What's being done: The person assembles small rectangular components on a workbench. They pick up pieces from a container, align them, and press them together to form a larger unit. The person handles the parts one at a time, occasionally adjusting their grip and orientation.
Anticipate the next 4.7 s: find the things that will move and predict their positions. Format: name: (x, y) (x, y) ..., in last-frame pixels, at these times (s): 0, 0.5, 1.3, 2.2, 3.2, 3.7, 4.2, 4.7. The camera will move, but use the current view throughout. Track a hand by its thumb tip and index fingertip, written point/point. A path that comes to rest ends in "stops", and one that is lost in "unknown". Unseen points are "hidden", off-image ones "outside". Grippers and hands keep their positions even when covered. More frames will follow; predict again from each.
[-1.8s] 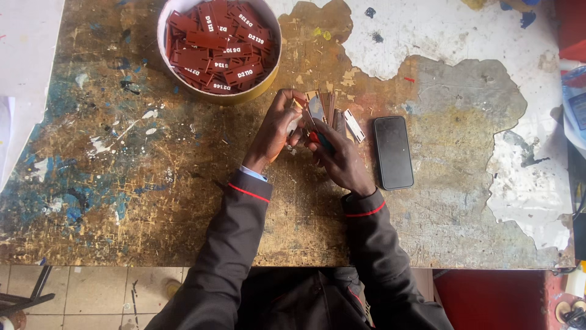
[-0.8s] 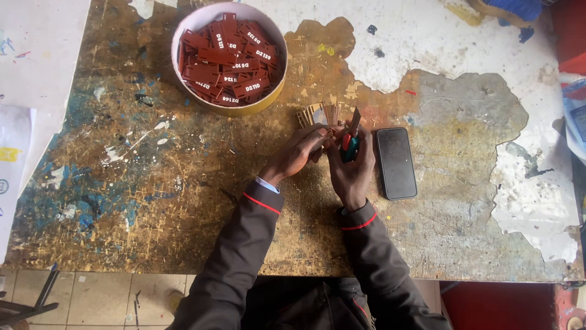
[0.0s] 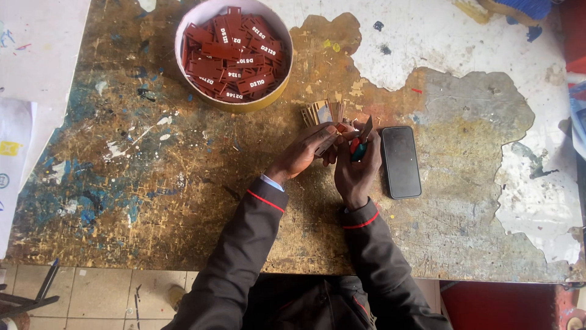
red numbered tag: (330, 140) (328, 139) (327, 138) (325, 135) (316, 127) (311, 123) (304, 115) (294, 112)
teal and red utility knife: (359, 145) (357, 148) (356, 150) (354, 153) (351, 156) (351, 157) (352, 159) (344, 148)
scrap of tan backing paper: hidden hidden (343, 133) (340, 134) (334, 143) (334, 146) (333, 148) (320, 155)
left hand: (334, 128)/(349, 130) (333, 125)/(345, 138) (329, 123)/(346, 128) (326, 122)/(341, 125) (317, 112)/(331, 127) (309, 107)/(324, 117) (300, 103)/(318, 106) (291, 99)/(304, 95)
right hand: (334, 136)/(346, 126) (344, 137)/(353, 128) (341, 137)/(351, 132) (340, 139)/(348, 132) (337, 141)/(345, 136) (335, 144)/(340, 141) (333, 144)/(341, 143) (326, 149)/(330, 131)

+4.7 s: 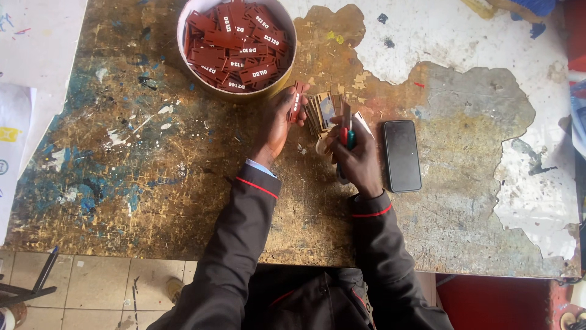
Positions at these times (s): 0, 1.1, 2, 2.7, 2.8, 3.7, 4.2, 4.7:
red numbered tag: (296, 103) (300, 100) (308, 103) (314, 104) (314, 104) (329, 113) (311, 101) (320, 106)
teal and red utility knife: (346, 139) (366, 137) (332, 146) (339, 144) (340, 144) (341, 146) (331, 150) (332, 149)
scrap of tan backing paper: (321, 146) (386, 61) stops
left hand: (294, 89)/(306, 86) (293, 90)/(304, 78) (302, 91)/(318, 92) (315, 113)/(320, 89) (313, 113)/(317, 91) (326, 111)/(327, 105) (312, 103)/(317, 86) (321, 110)/(327, 91)
right hand: (328, 140)/(333, 121) (349, 125)/(365, 105) (326, 134)/(320, 129) (336, 131)/(329, 118) (336, 128)/(329, 116) (331, 132)/(336, 120) (324, 133)/(315, 131) (324, 131)/(317, 133)

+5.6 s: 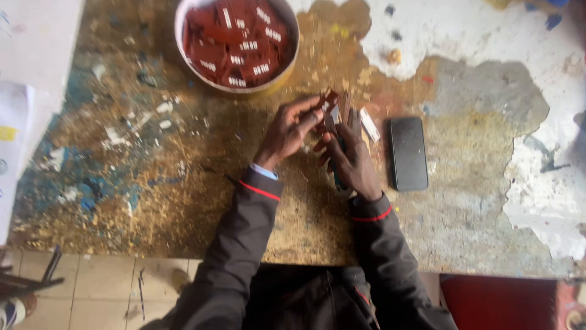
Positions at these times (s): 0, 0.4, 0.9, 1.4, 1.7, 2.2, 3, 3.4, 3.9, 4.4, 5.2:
left hand: (318, 110)/(327, 98) (322, 116)/(331, 103) (323, 117)/(330, 100) (322, 115)/(331, 105) (322, 115)/(331, 107) (324, 115)/(332, 105) (320, 115)/(327, 109) (321, 116)/(327, 110) (321, 115)/(327, 114) (320, 119)/(326, 115) (319, 121)/(325, 104)
right hand: (326, 133)/(319, 135) (323, 138)/(316, 140) (323, 138)/(317, 137) (324, 138)/(318, 138) (322, 138)/(317, 139) (321, 139)/(317, 141) (324, 138)/(319, 137) (323, 139)/(319, 138) (322, 141)/(320, 144) (324, 145)/(322, 151) (321, 145)/(319, 149)

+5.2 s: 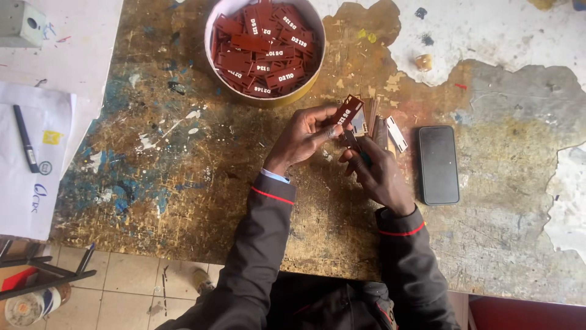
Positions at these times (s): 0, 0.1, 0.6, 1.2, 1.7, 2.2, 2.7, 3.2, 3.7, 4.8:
red numbered tag: (345, 114) (344, 112) (333, 110) (326, 111) (328, 113) (328, 111) (335, 104) (349, 115) (360, 121) (367, 129)
teal and red utility knife: (363, 158) (365, 157) (374, 156) (373, 157) (372, 156) (373, 163) (366, 164) (366, 163) (371, 168) (373, 169)
left hand: (344, 128)/(351, 111) (345, 129)/(351, 108) (346, 129)/(340, 106) (341, 125)/(339, 113) (347, 127)/(341, 114) (345, 127)/(341, 111) (333, 117)/(323, 73) (347, 128)/(348, 86) (352, 128)/(366, 100) (357, 132)/(375, 114)
right hand: (345, 154)/(343, 157) (350, 152)/(346, 155) (365, 142)/(358, 135) (362, 143)/(356, 135) (367, 141)/(359, 131) (370, 139)/(360, 135) (363, 143)/(353, 136) (358, 143)/(350, 142) (366, 142)/(354, 149) (364, 146)/(351, 150)

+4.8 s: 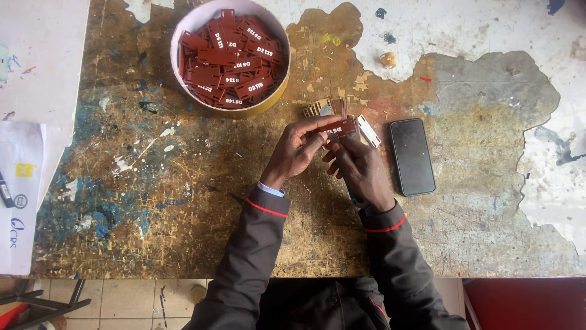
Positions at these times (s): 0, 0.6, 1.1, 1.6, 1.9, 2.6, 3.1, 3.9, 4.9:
red numbered tag: (336, 129) (337, 128) (337, 130) (338, 132) (337, 132) (328, 118) (314, 116) (311, 117) (307, 108)
left hand: (327, 133)/(342, 114) (327, 134)/(341, 113) (327, 133)/(342, 113) (327, 134)/(342, 117) (327, 135)/(342, 119) (326, 135)/(330, 104) (322, 132)/(320, 94) (322, 130)/(323, 114) (314, 121)/(312, 101)
right hand: (336, 146)/(325, 151) (336, 145)/(326, 151) (334, 146)/(327, 153) (334, 148)/(329, 157) (333, 149)/(328, 158) (334, 147)/(325, 154) (335, 145)/(327, 153) (340, 144)/(331, 148) (351, 141)/(337, 136)

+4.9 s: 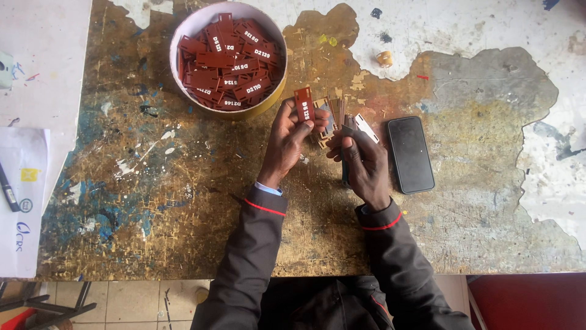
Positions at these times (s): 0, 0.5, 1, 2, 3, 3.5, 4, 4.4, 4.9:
red numbered tag: (305, 108) (307, 111) (323, 122) (325, 128) (324, 131) (318, 125) (296, 108) (310, 115) (297, 109)
teal and red utility knife: (347, 154) (346, 155) (344, 163) stops
left hand: (312, 121)/(309, 101) (311, 118)/(313, 105) (323, 131)/(332, 117) (325, 133)/(338, 124) (326, 136)/(338, 127) (327, 140)/(331, 110) (312, 125)/(303, 94) (329, 138)/(318, 99) (312, 120)/(306, 97)
right hand: (348, 139)/(334, 135) (339, 140)/(331, 134) (335, 143)/(325, 147) (333, 144)/(328, 156) (329, 147)/(326, 161) (328, 147)/(322, 157) (332, 147)/(325, 157) stops

